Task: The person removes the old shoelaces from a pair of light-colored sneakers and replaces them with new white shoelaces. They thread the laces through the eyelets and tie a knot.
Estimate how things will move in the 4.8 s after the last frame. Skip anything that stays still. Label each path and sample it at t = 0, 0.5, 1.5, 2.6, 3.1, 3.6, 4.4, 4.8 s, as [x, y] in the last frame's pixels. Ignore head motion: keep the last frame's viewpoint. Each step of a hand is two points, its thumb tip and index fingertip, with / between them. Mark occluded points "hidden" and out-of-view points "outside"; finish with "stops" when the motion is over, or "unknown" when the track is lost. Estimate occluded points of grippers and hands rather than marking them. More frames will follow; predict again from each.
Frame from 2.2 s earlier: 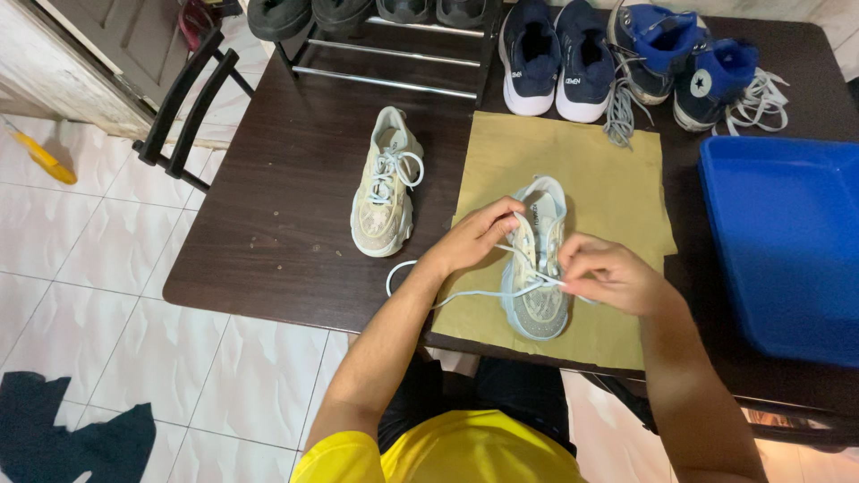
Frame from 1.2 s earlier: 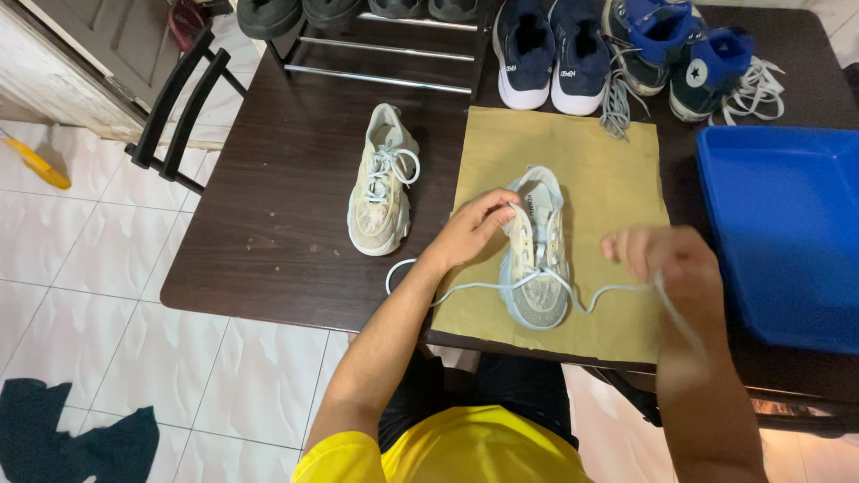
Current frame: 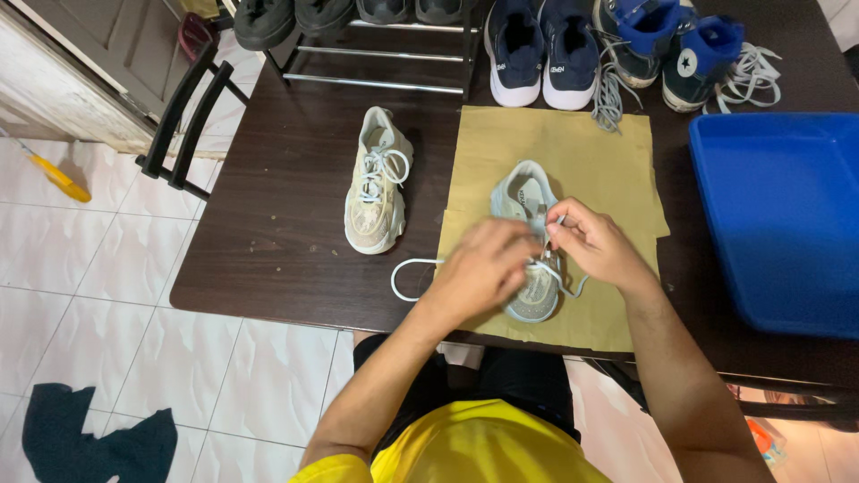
white shoelace: [537, 266] [526, 256] [515, 255] [517, 249] [497, 229] [519, 255] [521, 248] [520, 265]
left hand: [519, 267]/[533, 252] [507, 209]/[506, 200] [509, 169]/[511, 180] [524, 282]/[521, 274] [548, 276]/[533, 260] [514, 304]/[506, 289] [516, 303]/[523, 299] [512, 279]/[496, 266]
right hand: [550, 229]/[549, 226] [576, 206]/[550, 227] [547, 233]/[540, 226] [551, 224]/[546, 223] [545, 232]/[543, 226] [540, 234]/[550, 222] [550, 226]/[555, 224] [543, 232]/[555, 225]

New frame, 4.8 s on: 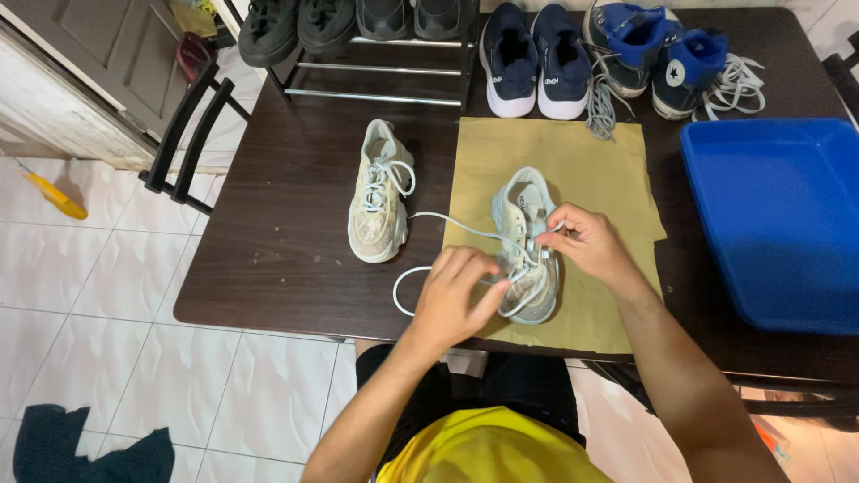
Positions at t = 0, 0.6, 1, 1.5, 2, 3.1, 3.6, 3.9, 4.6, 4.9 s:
beige and white sneaker: [526, 244] [527, 242] [523, 238] [536, 210] [527, 207] [524, 196] stops
white shoelace: [518, 271] [518, 246] [512, 247] [506, 218] [514, 209] [510, 227] [499, 243] [498, 250] [498, 263] [532, 280]
left hand: [512, 283]/[496, 271] [529, 327]/[515, 316] [515, 285]/[492, 276] [537, 255]/[524, 241] [522, 244]/[524, 240] [549, 271]/[541, 266] [516, 203]/[507, 199] [545, 198]/[540, 185] [539, 194]/[531, 194] [538, 192]/[531, 195]
right hand: [539, 239]/[550, 232] [543, 234]/[552, 229] [536, 236]/[546, 228] [545, 213]/[555, 207] [542, 203]/[548, 199] [538, 192]/[547, 187] [548, 184]/[552, 172] [542, 216]/[550, 224] [557, 209]/[558, 214] [630, 185]/[633, 200]

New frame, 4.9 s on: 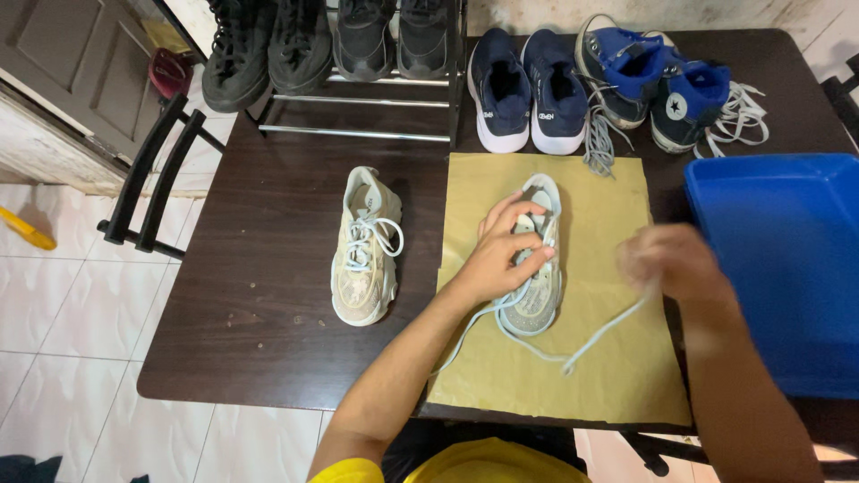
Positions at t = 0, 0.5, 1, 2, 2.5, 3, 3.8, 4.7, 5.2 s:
white shoelace: [544, 352] [515, 302] [513, 320] [511, 327] [509, 322] [541, 302] [548, 288] [516, 318] [521, 316]
left hand: [547, 258]/[539, 258] [520, 275]/[494, 275] [518, 276]/[512, 265] [512, 275]/[527, 260] [518, 267]/[522, 260] [518, 266]/[522, 262] [517, 264]/[520, 263] [517, 265]/[520, 262] [505, 257]/[527, 216]
right hand: [647, 252]/[651, 267] [579, 254]/[572, 248] [529, 300]/[544, 294] [570, 264]/[565, 246] [534, 281]/[532, 272] [673, 225]/[672, 223] [630, 234]/[631, 225] [538, 279]/[535, 272] [556, 276]/[557, 273]

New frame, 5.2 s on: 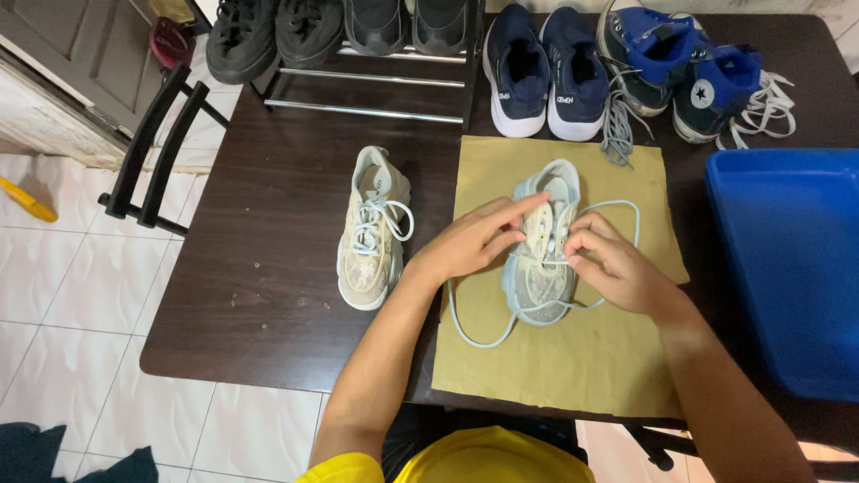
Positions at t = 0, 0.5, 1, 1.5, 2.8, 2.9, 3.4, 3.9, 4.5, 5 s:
beige and white sneaker: [542, 244] [537, 244] [538, 243] [538, 243] [537, 244] [538, 245] [540, 246] [544, 245] [542, 246] [543, 275]
white shoelace: [530, 302] [526, 302] [526, 302] [525, 301] [534, 290] [534, 292] [533, 298] [536, 297] [538, 293] [579, 298]
left hand: [516, 241]/[542, 200] [510, 248]/[546, 238] [519, 256]/[515, 241] [507, 259]/[495, 252] [523, 232]/[526, 221] [519, 234]/[520, 227] [521, 267]/[542, 254] [523, 266]/[532, 255] [521, 268]/[522, 255] [529, 269]/[517, 251]
right hand: [569, 263]/[569, 260] [556, 265]/[563, 251] [543, 270]/[544, 260] [541, 269]/[544, 258] [567, 257]/[563, 254] [574, 255]/[569, 254] [543, 270]/[544, 255] [551, 257]/[554, 253] [582, 228]/[585, 226] [640, 234]/[639, 220]

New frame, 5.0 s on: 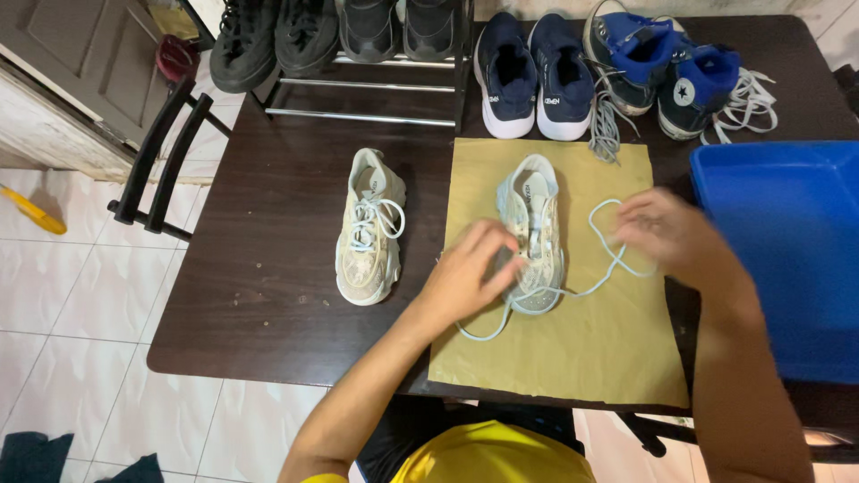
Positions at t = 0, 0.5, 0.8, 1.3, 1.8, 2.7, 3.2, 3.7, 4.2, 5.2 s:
beige and white sneaker: [532, 235] [532, 235] [532, 235] [532, 235] [532, 235] [547, 240] [555, 237] [542, 237] [644, 221] [660, 243]
beige and white sneaker: [369, 228] [369, 228] [369, 228] [369, 228] [369, 228] [369, 228] [369, 228] [369, 228] [369, 228] [390, 226]
white shoelace: [570, 290] [558, 296] [566, 265] [638, 268] [642, 246] outside [788, 299] stops
left hand: [522, 263]/[510, 246] [541, 300]/[525, 288] [591, 270]/[601, 224] [570, 277]/[582, 282] [626, 175]/[627, 173] [552, 231]/[538, 207] [548, 231]/[536, 196] [525, 227]/[499, 199] [632, 212]/[611, 171] [382, 200]/[388, 183]
right hand: [629, 230]/[629, 217] [572, 309]/[560, 299] [619, 210]/[608, 205] [753, 202]/[738, 187] [642, 263]/[621, 273] outside [798, 254]/[810, 236] [531, 270]/[565, 202] [626, 253]/[674, 190] [475, 290]/[468, 231]

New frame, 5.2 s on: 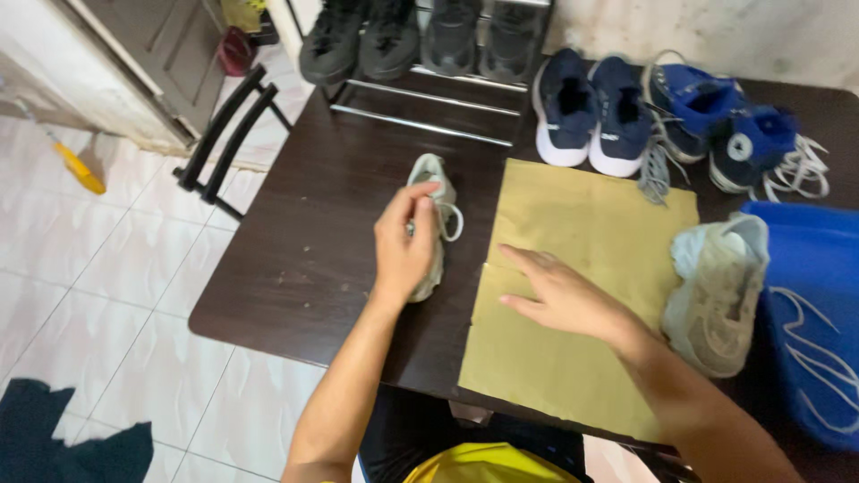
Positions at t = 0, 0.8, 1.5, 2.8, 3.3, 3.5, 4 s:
beige and white sneaker: [428, 228] [441, 216] [550, 239] [550, 249] stops
white shoelace: [448, 221] [448, 221] [448, 221] [573, 215] [579, 219] [580, 233] [558, 232]
left hand: [430, 201]/[437, 185] [409, 211]/[412, 189] [526, 233]/[525, 207] [559, 223]/[559, 218] [561, 225]/[568, 210] [568, 234]/[571, 218] [527, 203]/[532, 193]
right hand: [504, 299]/[503, 241] [444, 246]/[454, 198] [555, 266]/[564, 222] [623, 206]/[619, 211] [714, 208]/[693, 220] [632, 216]/[621, 212] [581, 231]/[573, 214]

